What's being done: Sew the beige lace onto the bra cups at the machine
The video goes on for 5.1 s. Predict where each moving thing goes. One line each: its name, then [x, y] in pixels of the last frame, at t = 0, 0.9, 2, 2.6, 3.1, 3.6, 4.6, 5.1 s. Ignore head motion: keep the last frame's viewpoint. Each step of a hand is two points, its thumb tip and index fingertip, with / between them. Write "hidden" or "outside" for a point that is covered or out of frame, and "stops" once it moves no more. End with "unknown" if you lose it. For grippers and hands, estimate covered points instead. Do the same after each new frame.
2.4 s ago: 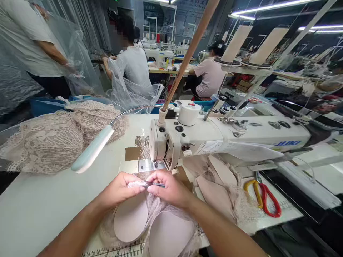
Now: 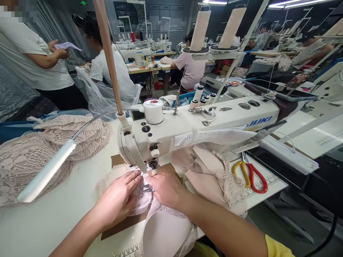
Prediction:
dark metal thread snips: [147, 189] [148, 192] [148, 192] [152, 185] [181, 211] [125, 203] [170, 194] [189, 190]
beige lace-covered bra cup: [124, 190] [124, 180] [122, 177] [118, 177] [123, 178] [76, 230] [12, 178] hidden
beige lace-covered bra cup: [167, 232] [167, 232] [167, 232] [167, 232] [160, 211] [124, 226] [67, 139] hidden
left hand: [131, 194]/[143, 176] [136, 186]/[147, 178] [136, 184]/[145, 178] [136, 180]/[143, 175] [113, 181]/[119, 162] [59, 231]/[53, 240] [31, 167]/[11, 150] unknown
right hand: [154, 190]/[150, 185] [156, 192]/[150, 189] [154, 188]/[149, 187] [153, 186]/[147, 177] [180, 213]/[182, 217] [118, 208]/[121, 218] [76, 152]/[62, 142] [182, 193]/[179, 188]

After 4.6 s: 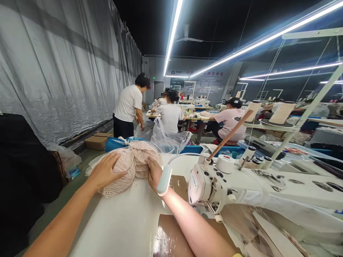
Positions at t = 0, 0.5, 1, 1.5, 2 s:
dark metal thread snips: outside outside outside outside [254, 233]
beige lace and mesh cup piece: hidden hidden hidden [221, 252] [165, 215]
right hand: [150, 171]/[145, 161] outside outside [257, 234]/[243, 218] [260, 243]/[244, 219]

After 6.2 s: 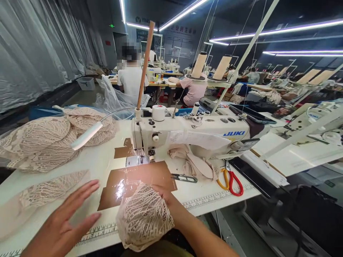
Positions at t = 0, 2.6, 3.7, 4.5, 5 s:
beige lace-covered bra cup: [145, 216] [137, 208] [130, 227] [134, 220] [104, 159]
right hand: [142, 210]/[136, 196] [137, 208]/[139, 205] [131, 211]/[132, 206] [134, 203]/[139, 205] [155, 172]/[153, 175]

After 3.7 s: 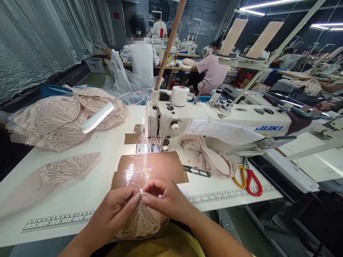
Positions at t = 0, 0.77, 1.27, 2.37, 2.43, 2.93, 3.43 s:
beige lace-covered bra cup: [142, 216] [147, 209] [116, 144] [137, 162] [137, 162] [136, 154] [136, 152]
left hand: [139, 198]/[136, 210] [148, 193]/[138, 202] [121, 152]/[116, 159] [149, 162]/[155, 158] [149, 160]/[155, 157] [150, 154]/[148, 160] [147, 152]/[151, 152]
right hand: [143, 201]/[144, 196] [147, 194]/[152, 196] [168, 163]/[166, 166] [159, 161]/[154, 162] [159, 160]/[154, 160] [161, 160]/[152, 155] [162, 161]/[153, 154]

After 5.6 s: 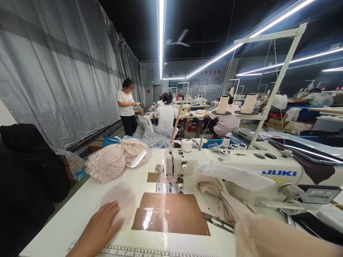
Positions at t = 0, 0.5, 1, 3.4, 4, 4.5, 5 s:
beige lace-covered bra cup: [119, 205] [86, 212] stops
beige lace and mesh cup piece: hidden hidden [171, 254] [180, 225] outside outside outside

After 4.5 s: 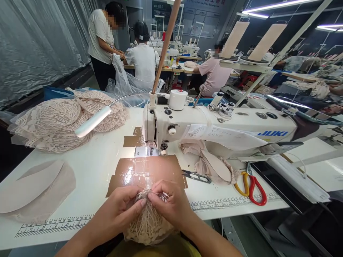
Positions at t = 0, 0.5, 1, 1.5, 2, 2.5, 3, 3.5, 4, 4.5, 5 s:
beige lace and mesh cup piece: [147, 218] [148, 217] [150, 215] [152, 212] [113, 149] [131, 162] [132, 157] [131, 154] [132, 154] [137, 194] [139, 189]
left hand: [145, 200]/[143, 211] [146, 205]/[150, 205] [150, 201]/[143, 207] [153, 191]/[144, 202] [124, 156]/[121, 162] [151, 171]/[148, 177] [148, 161]/[152, 158] [146, 156]/[150, 157] [138, 157]/[144, 152] [140, 176]/[147, 170] [146, 172]/[151, 158]
right hand: [151, 194]/[153, 200] [151, 195]/[152, 199] [152, 193]/[152, 197] [152, 189]/[153, 192] [166, 172]/[162, 172] [158, 171]/[153, 170] [156, 162]/[151, 159] [159, 165]/[151, 158] [161, 166]/[151, 159] [158, 167]/[151, 165] [159, 167]/[153, 165]

